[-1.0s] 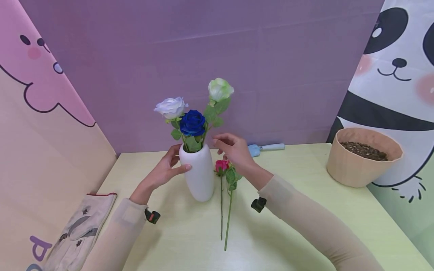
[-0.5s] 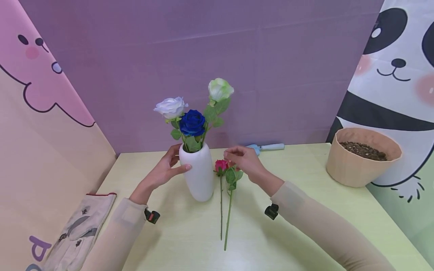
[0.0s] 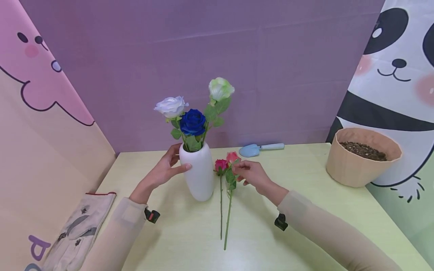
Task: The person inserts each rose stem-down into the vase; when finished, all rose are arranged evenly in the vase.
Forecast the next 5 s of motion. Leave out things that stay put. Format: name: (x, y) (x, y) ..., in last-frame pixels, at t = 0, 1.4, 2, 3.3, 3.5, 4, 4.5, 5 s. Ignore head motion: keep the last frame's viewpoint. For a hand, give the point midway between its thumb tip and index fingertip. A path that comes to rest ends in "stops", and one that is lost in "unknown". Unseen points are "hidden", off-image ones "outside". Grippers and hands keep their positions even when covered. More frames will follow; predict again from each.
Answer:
coral pink rose with leafy stem: (231, 188) (231, 188) (230, 187) (235, 157) (238, 151) (245, 140) (253, 130) (260, 122)
right hand: (241, 167) (240, 192) (238, 192) (242, 166) (243, 159) (249, 146) (256, 135) (261, 128)

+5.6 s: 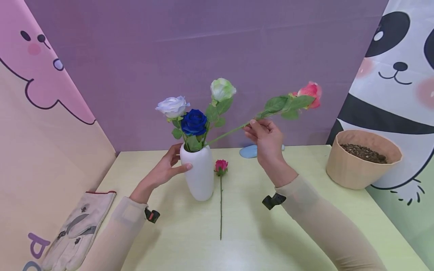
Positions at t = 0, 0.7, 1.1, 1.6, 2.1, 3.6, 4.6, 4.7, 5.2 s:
coral pink rose with leafy stem: (262, 115) (237, 119) (231, 118) (223, 117) (214, 117) (209, 124) stops
right hand: (260, 122) (236, 128) (231, 127) (226, 127) (218, 131) (216, 137) (226, 165) (226, 167) (228, 176)

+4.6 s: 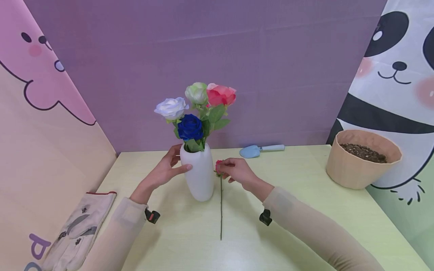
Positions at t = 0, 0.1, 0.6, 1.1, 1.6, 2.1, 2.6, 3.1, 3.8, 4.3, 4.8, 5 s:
magenta rose with thin dark stem: (221, 193) (221, 193) (221, 193) (221, 193) (221, 193) (220, 194) (220, 194) (221, 195) (224, 194) (224, 185) (228, 169) (230, 162)
right hand: (226, 165) (227, 167) (229, 177) (230, 183) (231, 188) (228, 188) (228, 189) (227, 190) (230, 188) (232, 176) (236, 164) (238, 159)

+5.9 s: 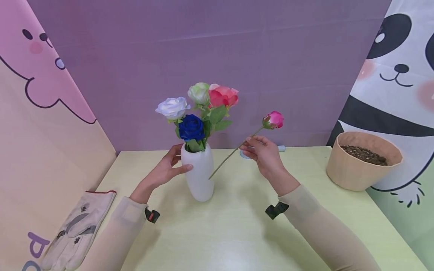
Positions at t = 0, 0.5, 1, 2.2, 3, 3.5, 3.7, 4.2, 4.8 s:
magenta rose with thin dark stem: (247, 141) (255, 130) (258, 125) (239, 129) (231, 129) (230, 128) (230, 128) (226, 128) (226, 127)
right hand: (255, 139) (264, 128) (265, 123) (242, 131) (236, 131) (235, 131) (235, 129) (232, 130) (232, 130)

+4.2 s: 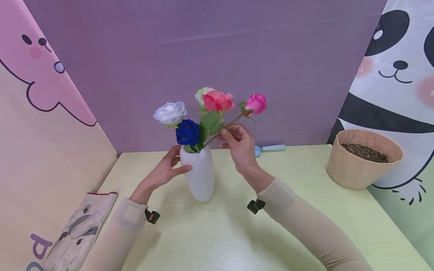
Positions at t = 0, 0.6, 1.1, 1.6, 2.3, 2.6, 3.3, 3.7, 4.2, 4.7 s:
magenta rose with thin dark stem: (225, 128) (225, 127) (225, 127) (227, 125) (224, 126) (224, 126) (227, 122) (221, 125) (217, 132) (216, 132)
right hand: (231, 131) (231, 130) (230, 130) (233, 128) (230, 129) (230, 129) (233, 126) (227, 128) (224, 134) (222, 135)

